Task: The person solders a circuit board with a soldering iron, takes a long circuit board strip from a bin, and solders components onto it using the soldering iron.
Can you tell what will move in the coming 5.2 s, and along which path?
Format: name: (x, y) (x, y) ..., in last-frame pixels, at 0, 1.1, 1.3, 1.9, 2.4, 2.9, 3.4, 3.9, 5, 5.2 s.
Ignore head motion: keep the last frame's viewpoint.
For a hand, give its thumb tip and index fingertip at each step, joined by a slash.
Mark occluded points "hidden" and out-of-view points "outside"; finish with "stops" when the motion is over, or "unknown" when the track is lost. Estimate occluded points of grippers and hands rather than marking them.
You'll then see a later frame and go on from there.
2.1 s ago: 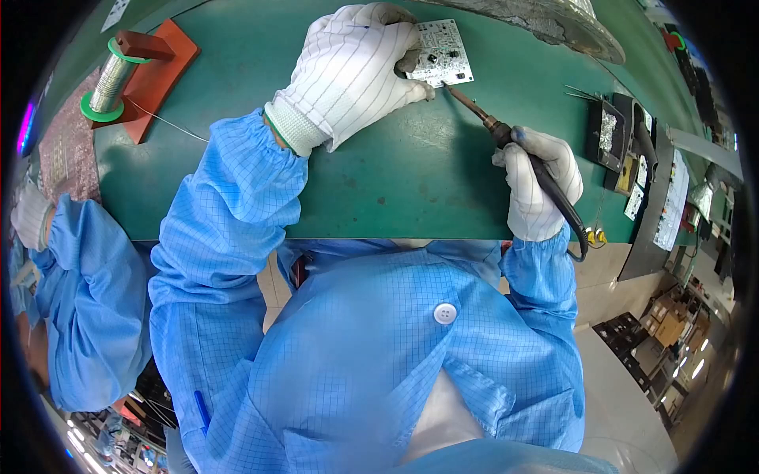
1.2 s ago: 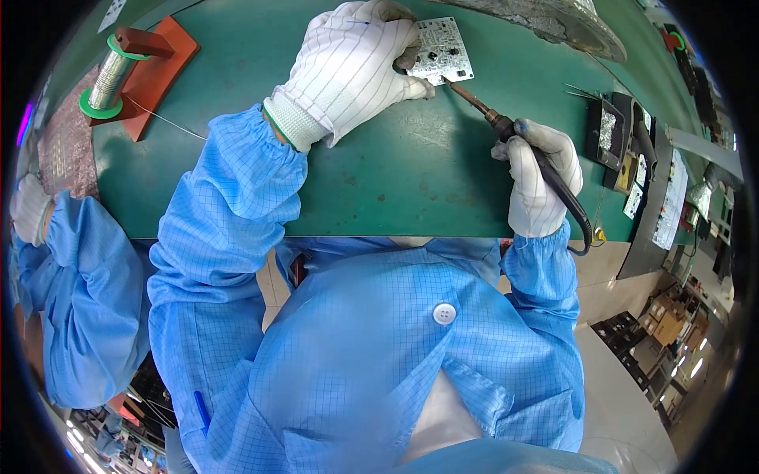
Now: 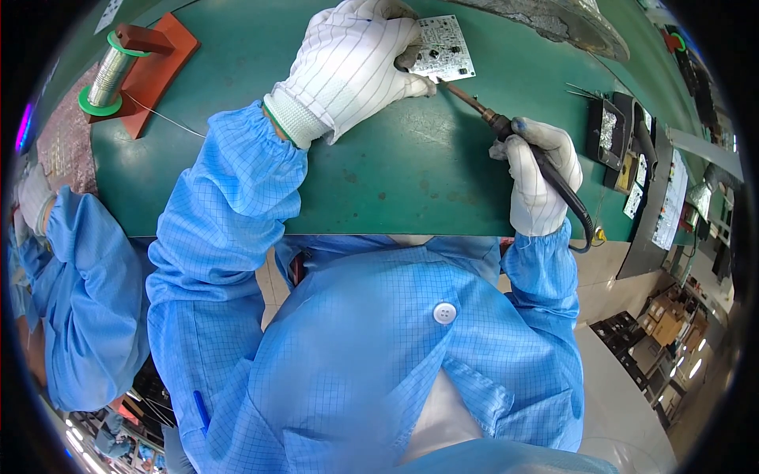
black soldering iron: (521, 143) (525, 157) (517, 157) (517, 155) (514, 156) (515, 156) (511, 152) (507, 154) (532, 151) (531, 150)
left hand: (431, 83)/(411, 37) (425, 93)/(409, 44) (422, 96)/(408, 45) (425, 96)/(402, 52) (426, 95)/(407, 46) stops
right hand: (516, 142)/(517, 127) (518, 162)/(524, 146) (510, 160)/(515, 143) (511, 159)/(516, 142) (507, 161)/(512, 145) (508, 161)/(513, 142) (504, 157)/(510, 138) (502, 159)/(507, 140) (526, 157)/(536, 140) (526, 156)/(537, 139)

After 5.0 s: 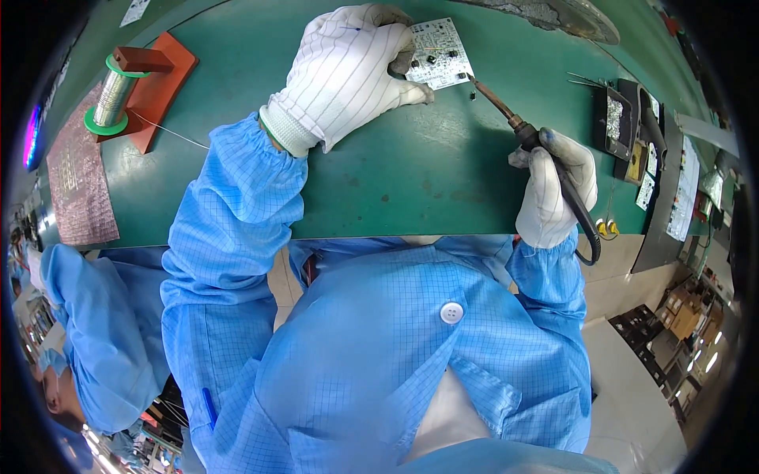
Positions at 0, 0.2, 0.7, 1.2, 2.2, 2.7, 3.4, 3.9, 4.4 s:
black soldering iron: (540, 148) (539, 147) (568, 145) (507, 114) (644, 87) (626, 74) (537, 148) (547, 144) (551, 156)
square white circuit board: (438, 53) (436, 53) (435, 51) (427, 49) (440, 56) (424, 45) (461, 104) (484, 123) (500, 126)
solder wire: (176, 134) (175, 134) (174, 133) (175, 139) (180, 137) (181, 134) (219, 132) (229, 143) (227, 116)
left hand: (431, 93)/(409, 46) (429, 92)/(403, 46) (424, 94)/(396, 53) (419, 76)/(385, 47) (428, 95)/(405, 34) (414, 90)/(396, 56) (444, 126)/(428, 85) (455, 145)/(434, 123) (468, 134)/(457, 109)
right hand: (533, 154)/(543, 136) (534, 153)/(544, 135) (570, 143)/(578, 124) (467, 106)/(497, 93) (634, 77)/(642, 66) (618, 68)/(621, 56) (506, 139)/(529, 122) (507, 146)/(541, 134) (532, 145)/(556, 126)

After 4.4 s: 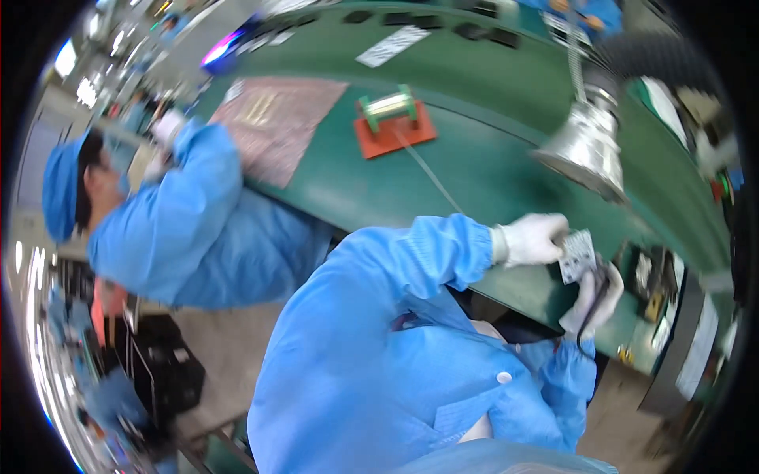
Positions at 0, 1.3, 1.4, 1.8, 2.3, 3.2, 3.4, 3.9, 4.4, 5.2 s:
black soldering iron: (600, 282) (626, 318) (649, 347) (655, 386) (661, 373) (669, 311) (670, 310) (664, 340) (668, 355) (677, 287)
square white circuit board: (576, 256) (615, 279) (647, 308) (652, 366) (655, 351) hidden hidden (665, 326) (654, 352) hidden
square white circuit board: (662, 332) (662, 332) (662, 332) (662, 332) (667, 331) hidden hidden (696, 346) (696, 346) hidden
solder wire: (435, 180) (455, 198) (455, 200) (454, 201) (452, 198) (454, 197) (455, 198) (457, 199) (458, 198) (449, 190)
left hand: (560, 253)/(557, 240) (554, 257)/(545, 240) stops
right hand: (590, 273)/(607, 263) (622, 299)/(640, 294) (647, 328)/(664, 327) (658, 379)/(667, 377) (664, 366)/(671, 363) (663, 306)/(671, 303) (661, 307)/(669, 302) (654, 333)/(664, 330) (667, 343)/(675, 342) (671, 294)/(663, 286)

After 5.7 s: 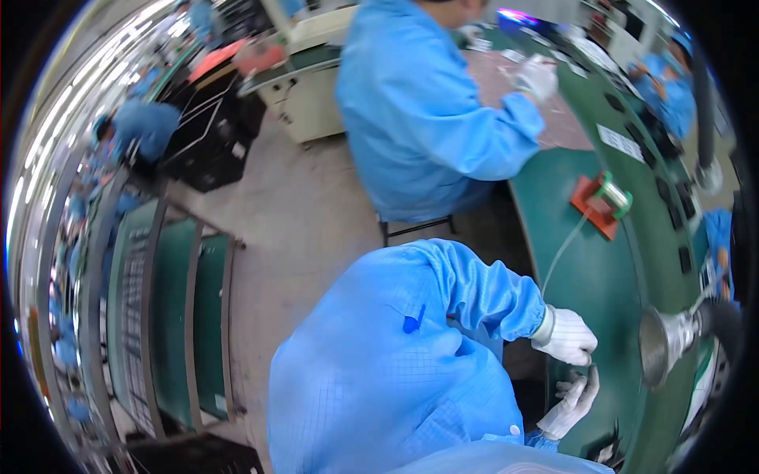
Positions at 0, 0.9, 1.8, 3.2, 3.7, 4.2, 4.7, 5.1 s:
solder wire: (556, 257) (550, 265) (525, 232) (546, 211) hidden hidden hidden hidden
left hand: (584, 361)/(573, 354) (561, 349)/(556, 337) (548, 303)/(529, 298) (591, 301)/(596, 282) (589, 296)/(593, 277) (591, 271)/(601, 251) (590, 317)/(601, 291) (589, 350)/(606, 333)
right hand: (586, 378)/(597, 366) (574, 349)/(561, 353) (608, 342)/(600, 346) (595, 355)/(599, 349) (582, 359)/(591, 350) (459, 466)/(465, 470) (419, 446)/(422, 445) (432, 431)/(431, 436)

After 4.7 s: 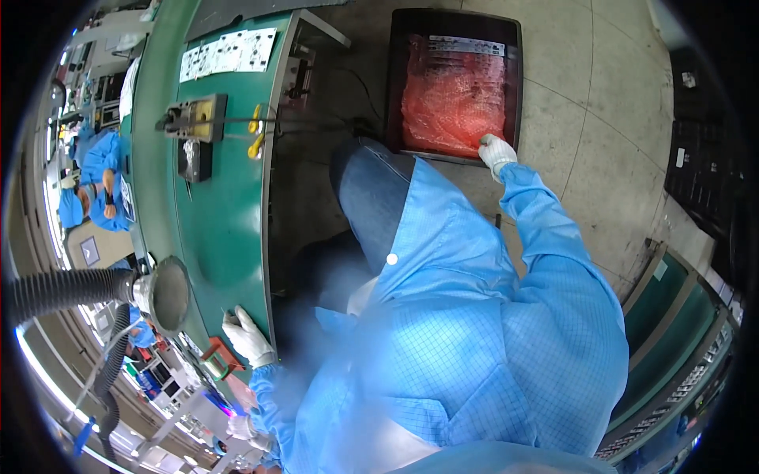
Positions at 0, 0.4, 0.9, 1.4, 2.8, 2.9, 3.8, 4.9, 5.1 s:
red bubble wrap sheet: (454, 101) (454, 101) (454, 101) (452, 102) (465, 66) (458, 74) (443, 64) (455, 70) (448, 49)
left hand: (239, 307)/(229, 313) (237, 293)/(223, 294) (235, 295)/(225, 294) (237, 308)/(227, 306) (235, 307)/(226, 305) (236, 310)/(225, 308) (232, 330)/(226, 326) (233, 311)/(223, 308) (237, 320)/(227, 316)
right hand: (483, 147)/(481, 141) (460, 158)/(466, 143) (454, 149)/(454, 146) (455, 139)/(476, 111) (468, 101)/(475, 88) (475, 133)/(484, 128) (480, 50)/(485, 39) (482, 108)/(485, 108) (499, 46)/(502, 50)

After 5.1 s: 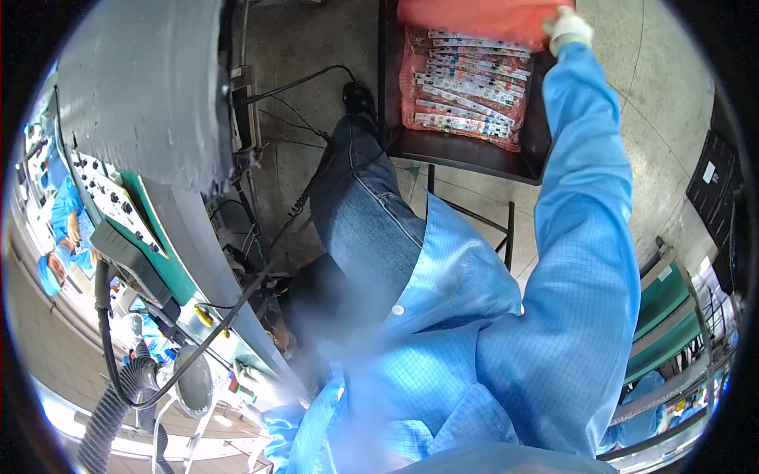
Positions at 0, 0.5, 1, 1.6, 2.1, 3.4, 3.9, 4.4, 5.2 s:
solder wire: hidden hidden hidden hidden hidden (267, 394) (263, 390) (259, 395) (251, 401)
red bubble wrap sheet: (480, 14) (494, 21) (491, 23) (495, 31) stops
long white circuit board strip: (467, 103) (467, 103) (467, 103) (467, 103) (484, 113) (242, 390) (223, 375) (215, 366) (215, 359)
left hand: (255, 366)/(243, 360) (255, 364)/(242, 359) (252, 361)/(237, 355) (249, 364)/(231, 357) (248, 342)/(231, 331) (242, 361)/(241, 353) (227, 368)/(230, 356) (229, 370)/(231, 363) (229, 385)/(232, 375)
right hand: (548, 14)/(547, 16) (521, 49)/(533, 25) (534, 30)/(537, 24) (483, 128)/(486, 121) (509, 126)/(513, 122) (304, 358)/(265, 374) (218, 335)/(202, 335) (172, 320)/(171, 297) (143, 317)/(154, 303)

